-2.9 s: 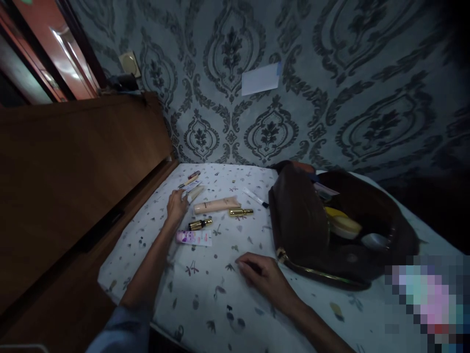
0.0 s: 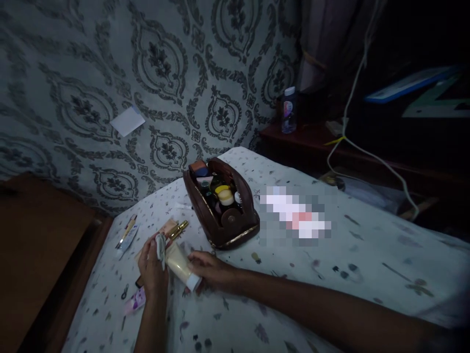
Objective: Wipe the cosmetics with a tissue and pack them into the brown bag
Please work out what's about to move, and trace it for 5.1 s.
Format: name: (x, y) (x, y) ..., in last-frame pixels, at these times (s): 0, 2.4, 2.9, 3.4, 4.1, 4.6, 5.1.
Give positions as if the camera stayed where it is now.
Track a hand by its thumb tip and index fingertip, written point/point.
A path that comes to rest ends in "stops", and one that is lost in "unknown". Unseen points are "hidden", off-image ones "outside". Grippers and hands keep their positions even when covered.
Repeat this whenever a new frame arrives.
cream tube with white cap: (182, 268) (181, 261) (192, 192) (193, 159) (192, 169) (193, 168) (207, 154)
white tissue: (161, 249) (164, 249) (166, 248) (170, 238) (174, 236) (177, 236) (179, 233)
left hand: (158, 239)/(161, 231) (161, 243)/(164, 243) (163, 237)/(169, 237) (168, 228)/(175, 235) (173, 226)/(179, 232) (176, 227)/(182, 234) (177, 223)/(182, 229)
right hand: (184, 265)/(183, 267) (180, 268)/(178, 254) (206, 197)/(206, 180) (195, 154)/(196, 148) (191, 168)/(193, 164) (192, 167)/(194, 162) (196, 143)/(195, 148)

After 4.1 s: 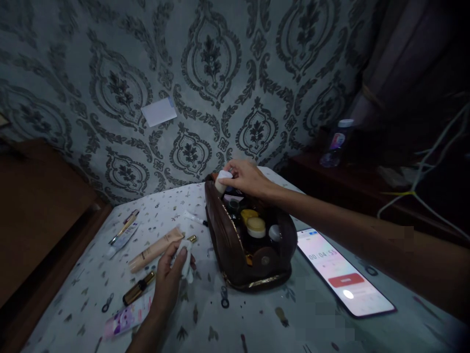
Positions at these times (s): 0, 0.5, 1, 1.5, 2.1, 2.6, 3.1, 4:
cream tube with white cap: (222, 182) (222, 181) (247, 170) (245, 184) (235, 163) (226, 171) (222, 185) (221, 189)
white tissue: (185, 259) (188, 259) (191, 257) (209, 256) (207, 258) (208, 260) (208, 260) (208, 255)
left hand: (187, 247)/(190, 254) (190, 247)/(192, 257) (192, 244)/(195, 251) (211, 247)/(214, 253) (209, 248)/(211, 255) (210, 250)/(213, 258) (210, 251)/(212, 259) (210, 246)/(212, 250)
right hand: (220, 180)/(223, 176) (222, 179)/(224, 173) (234, 153)/(232, 159) (235, 190)/(228, 183) (222, 163)/(217, 158) (219, 164)/(228, 151) (216, 175)/(223, 179) (222, 187)/(221, 190)

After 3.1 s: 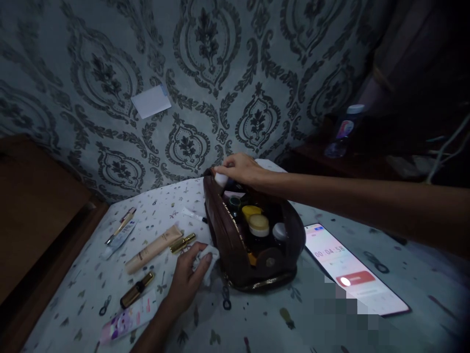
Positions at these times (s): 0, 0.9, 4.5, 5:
white tissue: (208, 262) (208, 256) (120, 283) (83, 295)
left hand: (210, 252)/(212, 260) (210, 246)/(212, 251) (125, 271)/(131, 274) (77, 279)/(84, 282)
right hand: (215, 169)/(223, 173) (222, 183)/(220, 185) (213, 186)/(215, 186) (209, 191)/(211, 190)

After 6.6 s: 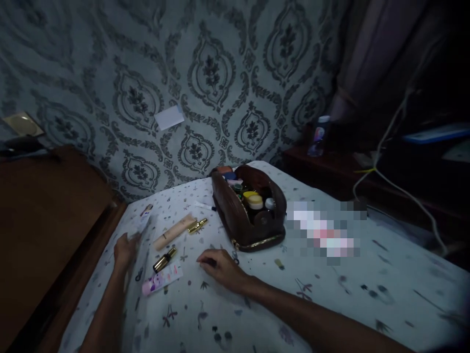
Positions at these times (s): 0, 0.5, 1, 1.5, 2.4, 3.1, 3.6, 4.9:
white tube with purple print: (139, 226) (208, 239) (197, 270) (198, 266) (189, 258) (265, 188) (246, 241) (228, 277)
white tissue: (169, 259) (202, 269) (199, 257) (179, 241) (178, 232) (210, 225) (220, 185) (218, 171)
left hand: (138, 233)/(134, 235) (204, 276)/(200, 258) (198, 252)/(195, 253) (185, 228)/(182, 235) (190, 228)/(176, 233) (213, 214)/(205, 217) (226, 170)/(224, 173) (224, 172)/(223, 170)
right hand: (203, 265)/(196, 264) (207, 250)/(194, 259) (202, 273)/(192, 273) (200, 266)/(199, 280) (205, 281)/(202, 280) (272, 189)/(277, 197) (260, 230)/(266, 244) (239, 180)/(236, 185)

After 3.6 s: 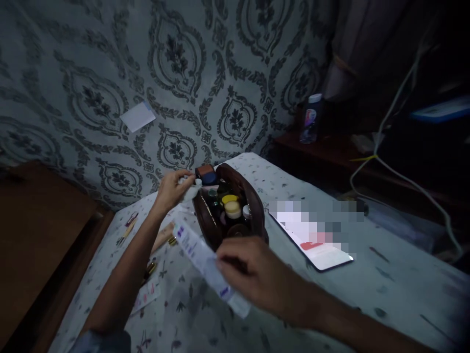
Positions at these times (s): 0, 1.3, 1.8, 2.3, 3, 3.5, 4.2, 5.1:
cream tube with white cap: (198, 183) (202, 176) (196, 153) (198, 164) (201, 177) (200, 177) hidden (200, 183)
white tube with purple print: (209, 267) (205, 290) stops
white tissue: (189, 194) (191, 176) (169, 154) (180, 195) (184, 204) (185, 203) hidden hidden
left hand: (193, 177)/(195, 178) (197, 177)/(197, 174) (186, 141)/(183, 149) (195, 183)/(196, 178) (193, 186)/(193, 176) (193, 185)/(192, 176) (206, 195)/(206, 199) (202, 190)/(200, 200)
right hand: (217, 260)/(223, 278) (209, 187)/(208, 192) (200, 165)/(202, 162) unknown

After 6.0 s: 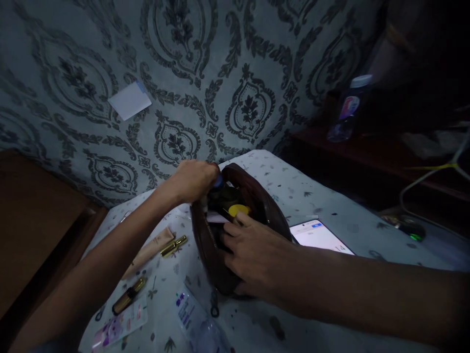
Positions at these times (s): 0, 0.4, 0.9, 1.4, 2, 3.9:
white tissue: hidden hidden (183, 186) (182, 188) (183, 188) (151, 197)
left hand: (213, 184)/(211, 186) (213, 191)/(212, 194) (213, 174)/(208, 177) (202, 175)/(200, 174) (203, 174)/(200, 174) (194, 160)/(178, 172)
right hand: (229, 286)/(231, 263) (229, 283)/(228, 259) (218, 286)/(221, 252) (212, 282)/(218, 248) (216, 285)/(219, 247) (225, 259)/(230, 236)

